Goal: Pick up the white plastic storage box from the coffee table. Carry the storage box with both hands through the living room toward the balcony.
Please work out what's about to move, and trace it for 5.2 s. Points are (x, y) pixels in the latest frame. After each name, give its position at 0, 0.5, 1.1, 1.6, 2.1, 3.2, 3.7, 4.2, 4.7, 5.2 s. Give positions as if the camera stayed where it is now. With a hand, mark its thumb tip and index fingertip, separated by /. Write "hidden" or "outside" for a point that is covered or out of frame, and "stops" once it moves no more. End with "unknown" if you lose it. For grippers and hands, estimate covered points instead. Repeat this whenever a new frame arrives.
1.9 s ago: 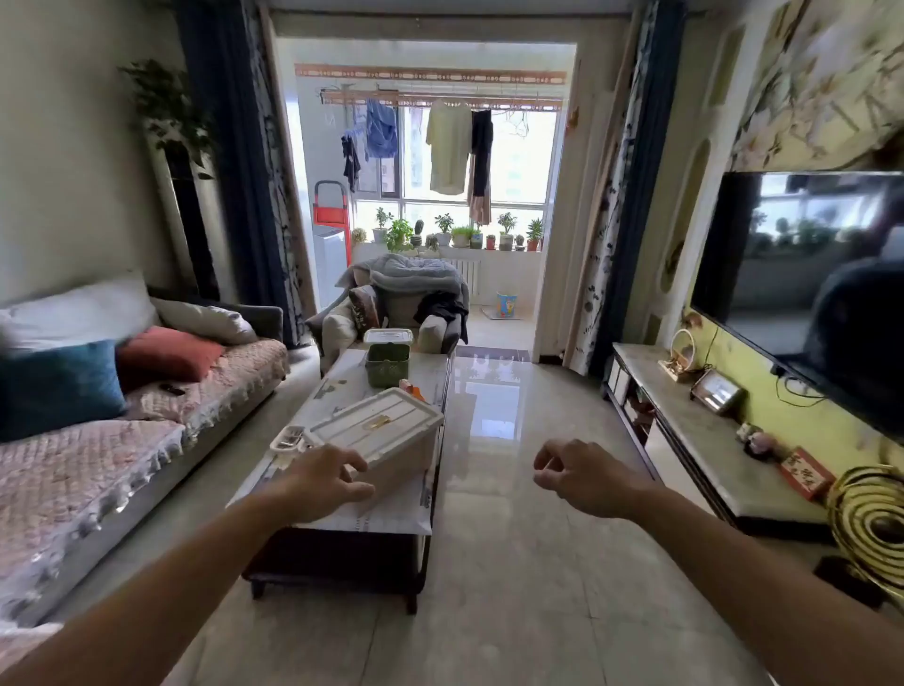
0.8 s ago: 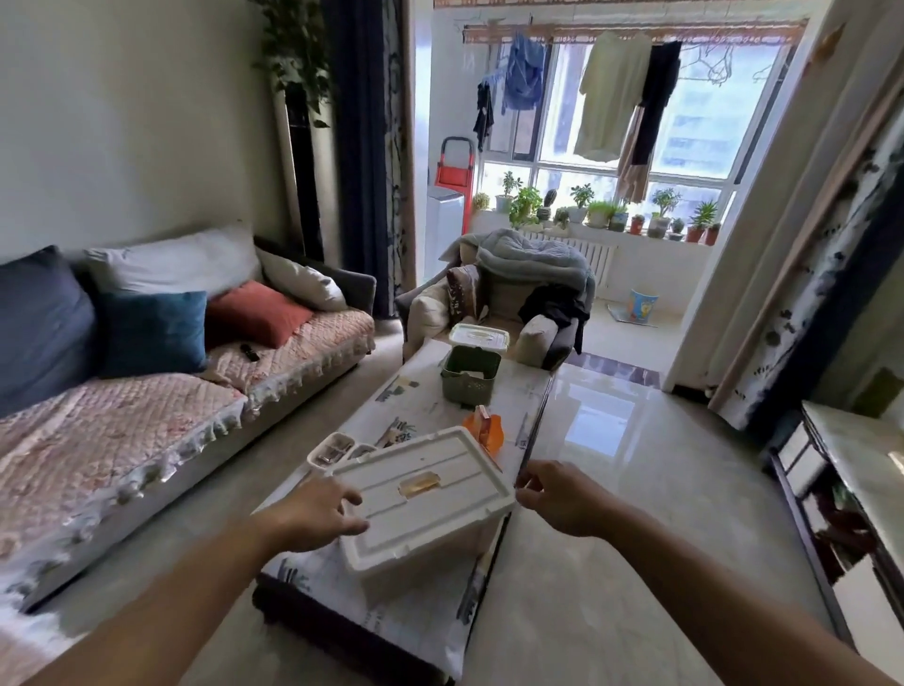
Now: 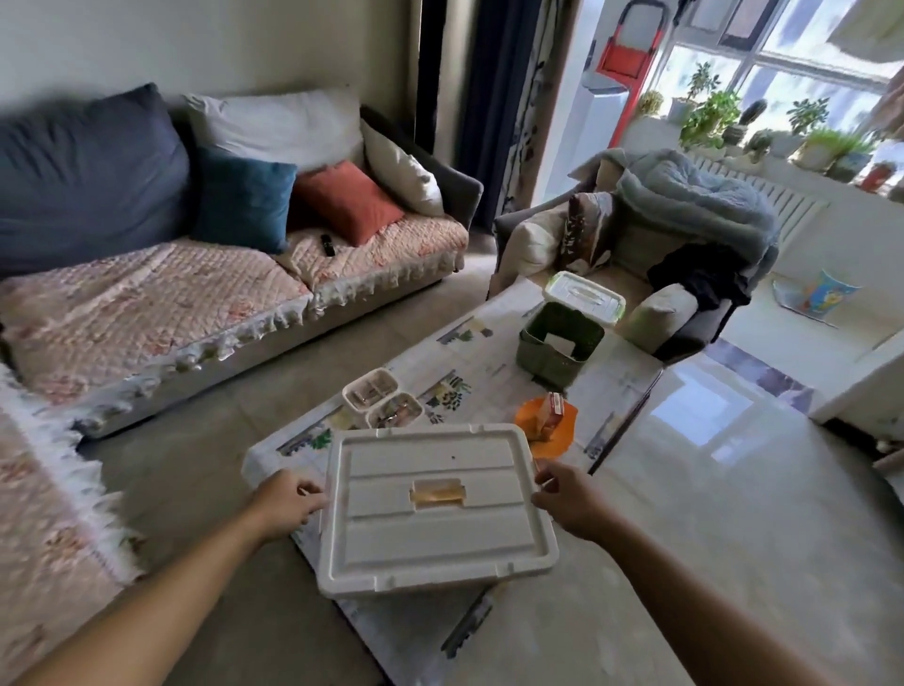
white plastic storage box with tan lid handle: (438, 498) (437, 502) (435, 517) (442, 524) (506, 506) (774, 526) (833, 449) (857, 382) (871, 332) (877, 290)
left hand: (324, 501)/(321, 510) (330, 505)/(330, 497) (342, 497)/(342, 497) (348, 503)/(329, 506) (405, 444)/(401, 463) (714, 431)/(700, 447) (790, 353)/(775, 364) (825, 299)/(817, 308) (838, 266)/(835, 270) (850, 228)/(849, 229)
right hand: (529, 496)/(529, 479) (536, 469)/(542, 466) (528, 476)/(532, 481) (540, 486)/(537, 489) (638, 511)/(629, 520) outside outside outside outside outside

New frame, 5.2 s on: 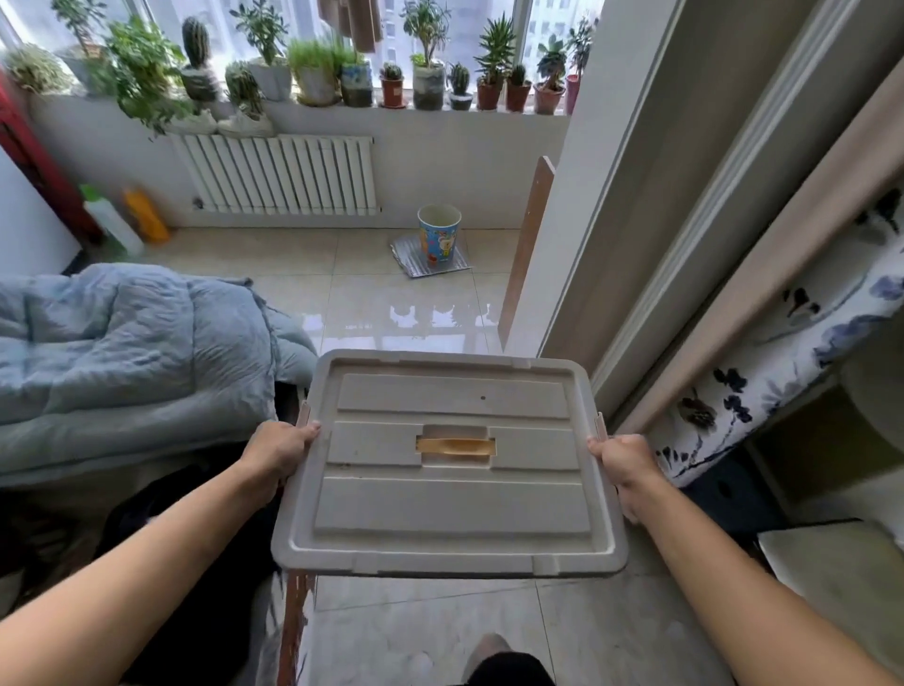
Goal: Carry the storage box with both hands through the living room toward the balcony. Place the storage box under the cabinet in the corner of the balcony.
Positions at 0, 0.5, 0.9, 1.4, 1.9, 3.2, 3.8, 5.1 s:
white plastic storage box with tan lid handle: (453, 453) (444, 310) (427, 241) (424, 195) (442, 180) (469, 246) (472, 294) (478, 293)
left hand: (319, 421)/(309, 450) (347, 292)/(338, 310) (349, 218)/(343, 226) (368, 172)/(361, 171) (399, 155)/(393, 147) (466, 222)/(461, 213) (471, 268)/(467, 268) (480, 268)/(489, 268)
right hand: (586, 441)/(588, 450) (534, 300)/(538, 310) (504, 243)/(507, 251) (491, 209)/(493, 211) (497, 204)/(496, 209) (478, 281)/(478, 281) (481, 326)/(479, 326) (482, 319)/(482, 316)

